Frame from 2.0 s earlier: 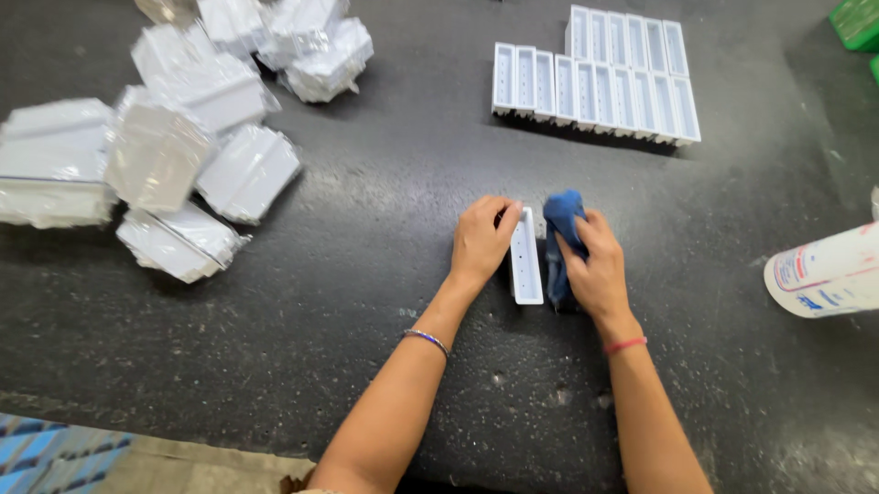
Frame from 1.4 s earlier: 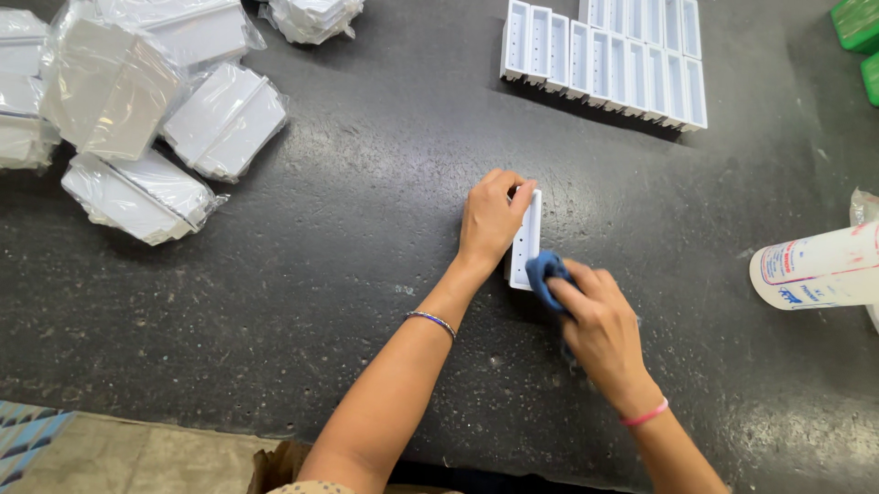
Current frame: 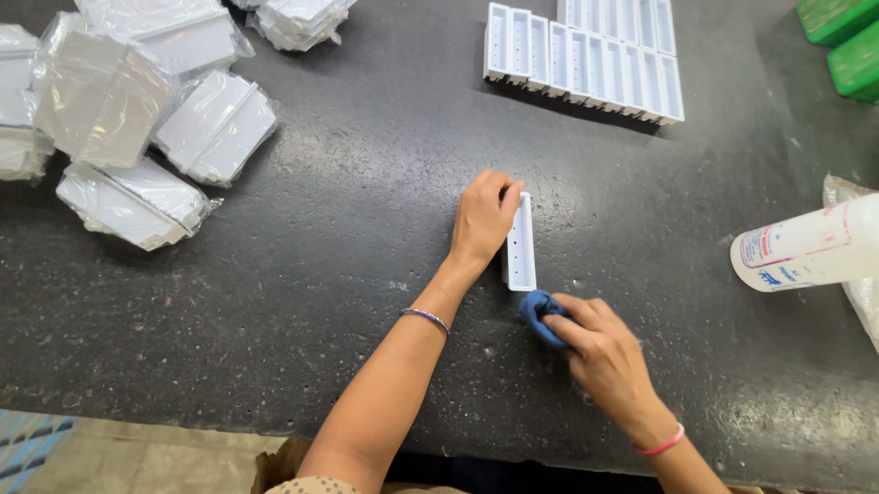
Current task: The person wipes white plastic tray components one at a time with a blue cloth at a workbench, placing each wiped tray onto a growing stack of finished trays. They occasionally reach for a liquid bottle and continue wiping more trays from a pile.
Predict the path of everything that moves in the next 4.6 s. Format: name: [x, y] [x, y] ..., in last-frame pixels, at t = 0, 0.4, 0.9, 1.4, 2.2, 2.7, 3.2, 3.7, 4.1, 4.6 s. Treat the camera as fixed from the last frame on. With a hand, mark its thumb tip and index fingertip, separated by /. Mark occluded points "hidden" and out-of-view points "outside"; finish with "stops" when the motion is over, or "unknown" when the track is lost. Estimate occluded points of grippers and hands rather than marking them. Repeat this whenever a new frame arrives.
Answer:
white plastic tray: [521, 243] [523, 245] [531, 246] [529, 247] [527, 246] [525, 246] [542, 261] [559, 246] [557, 242] [582, 245]
blue cloth: [544, 318] [567, 299] [557, 299] [555, 292] [552, 300] [582, 343] [619, 323] [613, 275] [615, 319] [623, 272]
left hand: [519, 185]/[512, 190] [542, 200]/[528, 199] [548, 199]/[533, 200] [548, 199]/[533, 200] [547, 200]/[531, 201] [502, 209]/[548, 187] [509, 263]/[519, 236] [525, 250]/[526, 228] [529, 248]/[525, 227] [553, 266]/[550, 240]
right hand: [571, 342]/[549, 314] [573, 319]/[564, 288] [559, 299]/[552, 273] [558, 292]/[553, 267] [555, 306]/[552, 281] [576, 340]/[573, 321] [612, 317]/[612, 303] [617, 274]/[620, 252] [618, 309]/[623, 294] [617, 277]/[627, 254]

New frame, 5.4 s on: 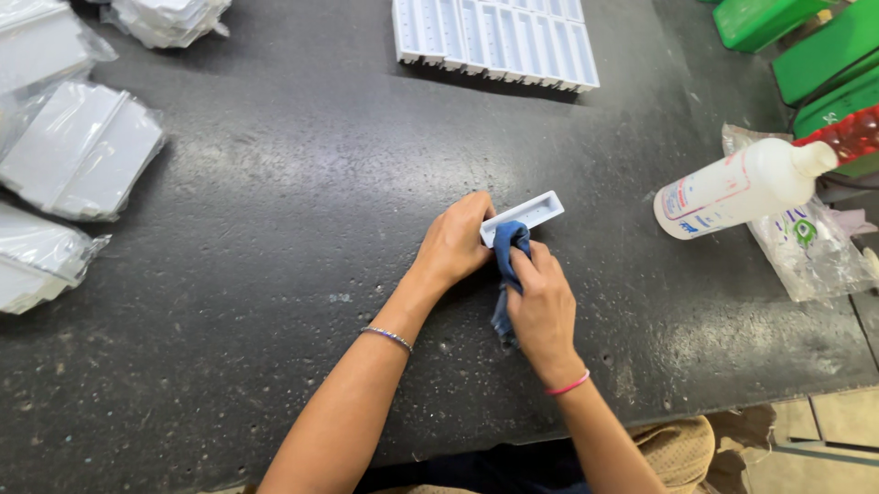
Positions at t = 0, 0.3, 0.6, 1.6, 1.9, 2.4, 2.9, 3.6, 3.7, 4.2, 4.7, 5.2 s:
white plastic tray: [522, 218] [519, 217] [522, 216] [522, 218] [523, 218] [519, 217] [513, 210] [508, 223] [504, 224] stops
blue cloth: [510, 263] [570, 238] [574, 224] [578, 228] [574, 222] [584, 249] [593, 266] [583, 270] [582, 270] [571, 272] stops
left hand: [498, 236]/[488, 220] [493, 242]/[486, 218] [493, 236]/[484, 216] [490, 231]/[485, 215] [489, 233]/[483, 215] [488, 232]/[482, 215] [495, 229]/[481, 211] [477, 227]/[476, 207] [474, 228]/[473, 207] [465, 227]/[463, 207] stops
right hand: [520, 278]/[519, 248] [574, 236]/[574, 214] [578, 225]/[571, 201] [583, 230]/[572, 205] [580, 227]/[571, 201] [594, 256]/[584, 233] [589, 260]/[589, 248] [578, 262]/[577, 250] [577, 263]/[575, 252] [569, 267]/[567, 253] stops

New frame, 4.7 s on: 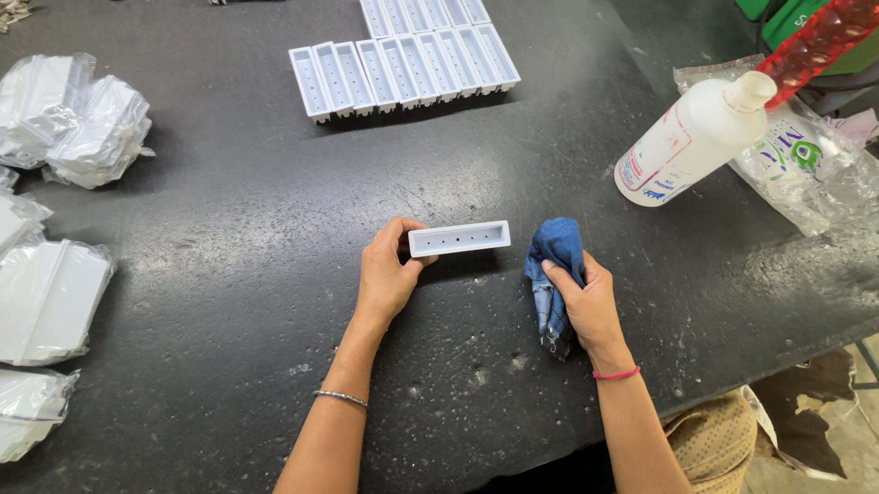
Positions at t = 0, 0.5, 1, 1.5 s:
white plastic tray: [459, 239] [464, 236] [456, 228] [424, 243]
blue cloth: [554, 269] [558, 266] [566, 262] [473, 242]
left hand: [432, 253]/[423, 234] [436, 250]/[426, 229] [430, 225]/[425, 206] [392, 196]/[424, 201]
right hand: [547, 264]/[543, 251] [551, 262]/[548, 250] [558, 259]/[556, 248] [473, 241]/[474, 227]

